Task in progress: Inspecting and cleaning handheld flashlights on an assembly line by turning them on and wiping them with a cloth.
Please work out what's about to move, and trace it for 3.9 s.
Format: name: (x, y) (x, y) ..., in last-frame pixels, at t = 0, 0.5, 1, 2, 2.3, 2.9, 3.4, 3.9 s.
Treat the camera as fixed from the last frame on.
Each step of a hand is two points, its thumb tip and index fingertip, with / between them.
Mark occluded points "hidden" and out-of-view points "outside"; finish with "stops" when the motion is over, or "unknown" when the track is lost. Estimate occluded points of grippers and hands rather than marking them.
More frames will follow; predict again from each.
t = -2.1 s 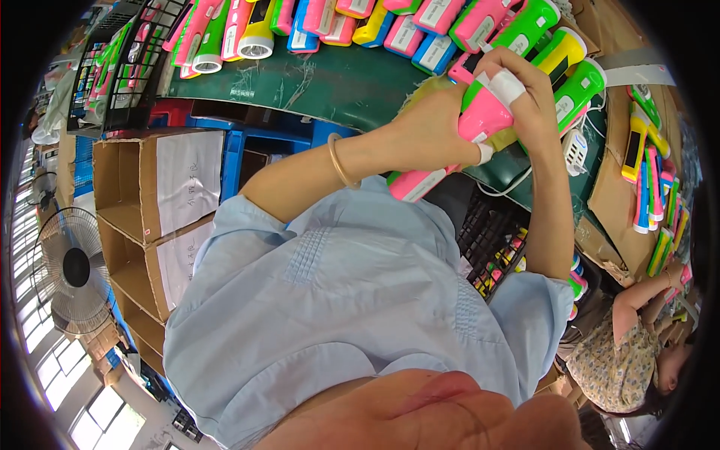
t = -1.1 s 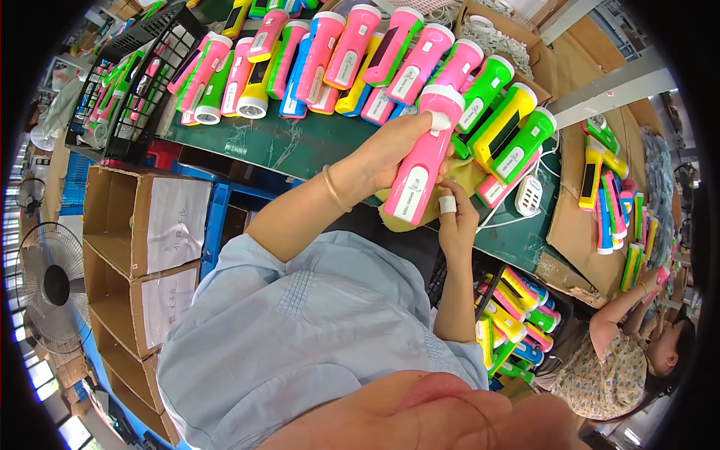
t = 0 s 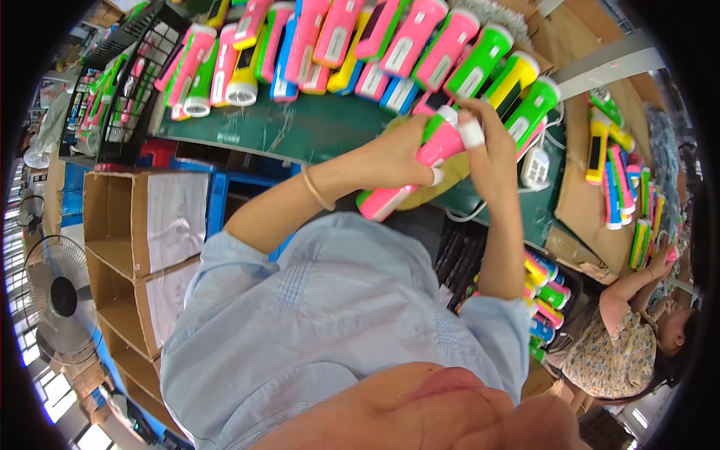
pink and green flashlight: (419, 163) (444, 133) (459, 140) (443, 132) (412, 116) (416, 106) (412, 131) (414, 129)
white charging cable with plug: (467, 214) (437, 179) (474, 204) (452, 201) (407, 251) (485, 204) (459, 147) (442, 127)
left hand: (436, 169)/(436, 132) (460, 91)/(471, 109) (479, 110)/(475, 110) (456, 78)/(466, 90) (365, 43)/(429, 64) (414, 68)/(435, 83) (439, 128)/(424, 96) (437, 149)/(418, 94)
right hand: (460, 122)/(462, 116) (430, 179)/(433, 168) (426, 184)/(428, 175) (454, 199)/(459, 181) (405, 228)/(405, 214) (414, 143)/(418, 134) (457, 160)/(448, 165) (447, 134)/(449, 148)

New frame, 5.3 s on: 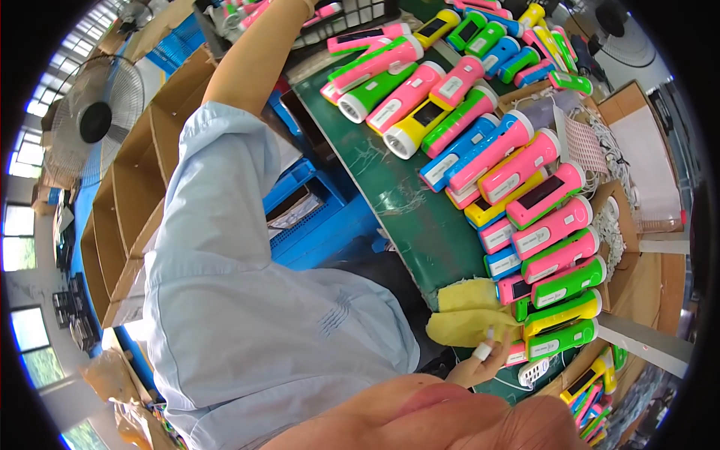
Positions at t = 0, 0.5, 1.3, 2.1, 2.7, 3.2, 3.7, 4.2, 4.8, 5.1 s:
pink and yellow flashlight: (435, 28) (456, 97) (471, 303) (465, 335) (458, 331) (476, 318) (485, 308) (494, 297) (484, 304) (492, 304)
white charging cable with plug: (491, 334) (469, 350) (462, 325) (470, 374) (465, 370) (471, 317) (527, 319) (502, 290) (475, 375) (487, 314)
left hand: outside (450, 3)/(444, 14) (497, 291)/(498, 289) (488, 353)/(494, 329) (472, 354)/(480, 336) (510, 303)/(503, 309) (566, 246)/(563, 172) (544, 268)/(544, 269) (485, 220)/(521, 264) (518, 262)/(523, 273)
right hand: (490, 339)/(506, 328) (476, 349)/(472, 339) (458, 329)/(476, 317) (523, 314)/(519, 300) (510, 306)/(509, 297) (469, 327)/(481, 315) (520, 336)/(525, 324) (504, 318)/(512, 306) (435, 322)/(469, 323) (480, 329)/(487, 308)

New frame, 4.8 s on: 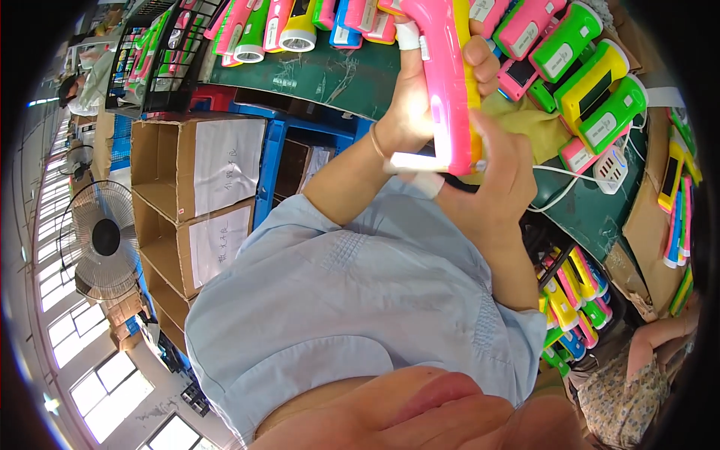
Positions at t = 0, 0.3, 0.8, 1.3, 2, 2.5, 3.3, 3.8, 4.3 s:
pink and yellow flashlight: (449, 81) (457, 73) (478, 92) (492, 99) (496, 95) (485, 82) (665, 180) (667, 163) (669, 146)
white charging cable with plug: (546, 206) (515, 128) (543, 127) (523, 102) (550, 158) (563, 198) (553, 212) (553, 212) hidden
left hand: (394, 19)/(477, 33) (451, 20)/(486, 37) (505, 96)/(493, 47) (516, 125)/(496, 65) (499, 43)/(511, 49) outside/(507, 11) outside outside (496, 161)/(506, 193)
right hand: (439, 152)/(469, 124) (500, 132)/(497, 111) (536, 139)/(525, 144) (523, 111)/(525, 123) (500, 113)/(499, 94) (487, 109)/(487, 94) (674, 190)/(660, 165) unknown

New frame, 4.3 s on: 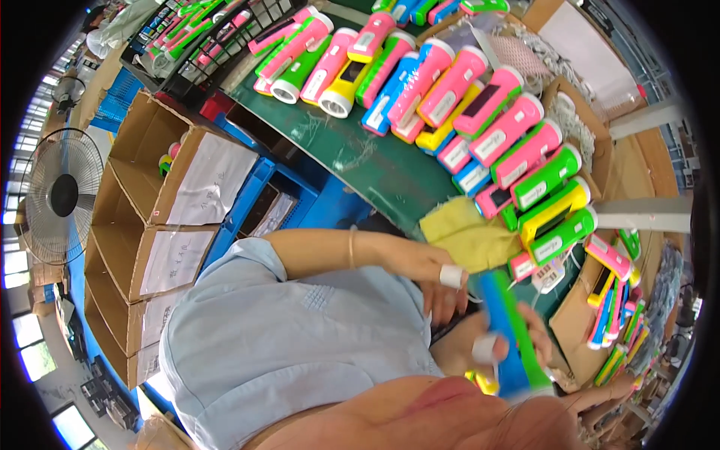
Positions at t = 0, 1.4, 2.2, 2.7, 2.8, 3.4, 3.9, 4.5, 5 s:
blue and green flashlight: (512, 335) (508, 211) (497, 220) (499, 237) (500, 239) (482, 233) (484, 235) (499, 238) (507, 246)
white charging cable with plug: hidden (499, 254) (477, 243) (396, 280) (496, 301) (490, 247) (494, 218) (487, 216) (517, 285)
left hand: (467, 270)/(464, 292) (514, 186)/(519, 187) (513, 159)/(512, 178) (461, 139)/(506, 155) (439, 140)/(511, 176) (487, 218)/(488, 202) (490, 236)/(500, 178) (496, 227)/(502, 181) (514, 145)/(528, 179)
right hand: (468, 280)/(505, 267) (499, 259)/(506, 239) (483, 246)/(487, 236) (430, 273)/(457, 248) (435, 237)/(490, 222) (490, 263)/(480, 259) (502, 233)/(496, 238) (493, 222)/(496, 236) (489, 230)/(484, 207)

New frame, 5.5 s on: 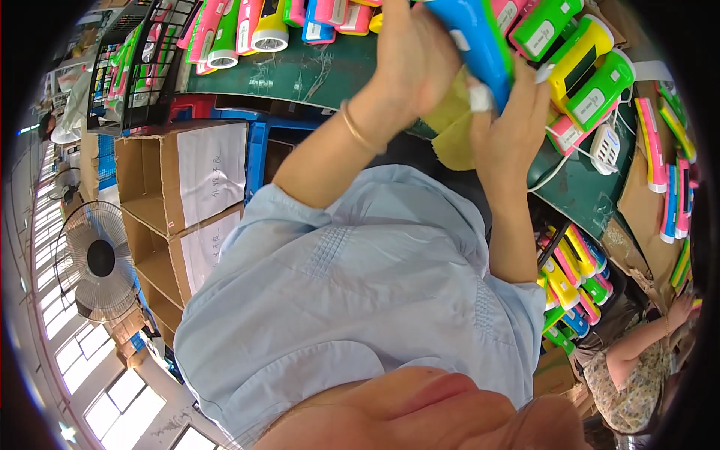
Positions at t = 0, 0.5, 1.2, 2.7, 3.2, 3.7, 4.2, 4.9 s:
blue and green flashlight: (478, 43) (483, 54) (627, 119) (675, 215) stops
green and yellow flashlight: hidden hidden hidden (470, 82) (480, 70) (477, 68) (473, 65) (483, 166)
white charging cable with plug: (543, 73) (516, 60) (540, 185) (503, 127) (503, 133) (547, 104) (501, 98) (549, 178)
left hand: outside outside outside (496, 58)/(496, 54) (493, 32)/(506, 42) (501, 3)/outside (480, 14)/(502, 17) (475, 177)/(506, 136)
right hand: (466, 77)/(508, 55) (491, 66)/(465, 71) (613, 146)/(605, 138) (497, 125)/(501, 110) (499, 134)/(497, 122) (547, 112)/(546, 100) (513, 107)/(502, 94) (454, 156)/(471, 129)

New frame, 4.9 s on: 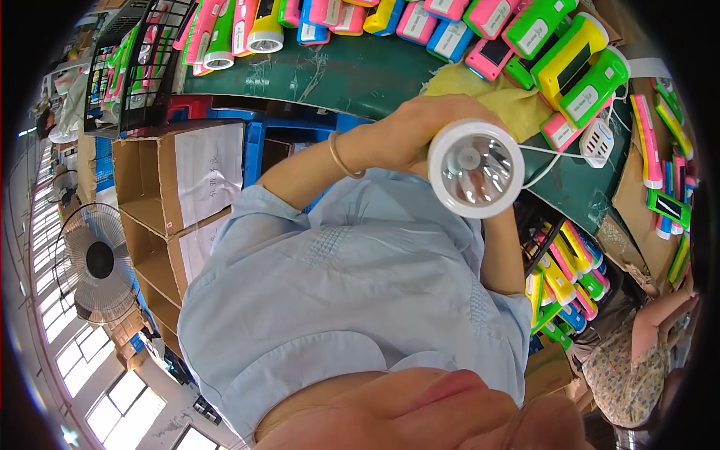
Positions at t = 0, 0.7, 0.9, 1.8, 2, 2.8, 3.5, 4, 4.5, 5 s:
green and yellow flashlight: (472, 163) (454, 92) (455, 91) (459, 68) outside (511, 49) (534, 82) (545, 102) (485, 97) (472, 85)
white charging cable with plug: (540, 173) (529, 115) (509, 98) (491, 81) (571, 112) (525, 49) (518, 86) (570, 165) (549, 162) (560, 159)
left hand: (466, 175)/(495, 134) (469, 109)/(463, 43) (480, 118)/(465, 43) (488, 87)/(459, 23) outside outside unknown
right hand: (446, 154)/(462, 128) (522, 126)/(509, 130) (511, 109)/(500, 112) (501, 90)/(500, 84) (570, 128)/(574, 84) (516, 46)/(510, 28) (529, 82)/(510, 69) (527, 105)/(523, 86) (483, 107)/(476, 87) (493, 104)/(500, 90)

